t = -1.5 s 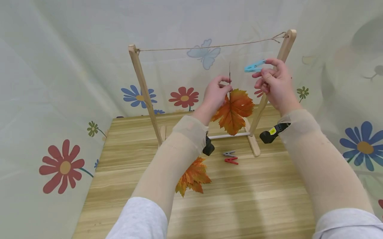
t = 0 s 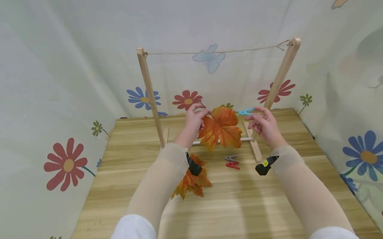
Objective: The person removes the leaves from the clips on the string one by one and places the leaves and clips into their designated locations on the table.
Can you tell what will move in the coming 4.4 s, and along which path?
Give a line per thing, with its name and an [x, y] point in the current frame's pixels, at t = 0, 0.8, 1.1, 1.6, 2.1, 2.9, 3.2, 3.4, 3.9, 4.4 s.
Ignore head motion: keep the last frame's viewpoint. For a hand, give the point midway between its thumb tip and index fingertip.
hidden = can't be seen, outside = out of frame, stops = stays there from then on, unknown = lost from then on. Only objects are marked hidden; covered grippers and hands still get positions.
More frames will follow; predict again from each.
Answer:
orange maple leaf: [220, 127] [206, 143] [204, 147] [200, 156] [195, 162] [190, 168] stops
light blue clothespin: [246, 112] [244, 132] [242, 139] [240, 151] [237, 162] [236, 171] stops
left hand: [201, 109] [184, 126] [180, 131] [176, 141] [172, 147] [164, 152] [164, 153] [164, 154] [162, 155] [161, 152]
right hand: [247, 111] [242, 131] [241, 139] [239, 150] [235, 161] [234, 170] [234, 170] [233, 170] [234, 170] [237, 166]

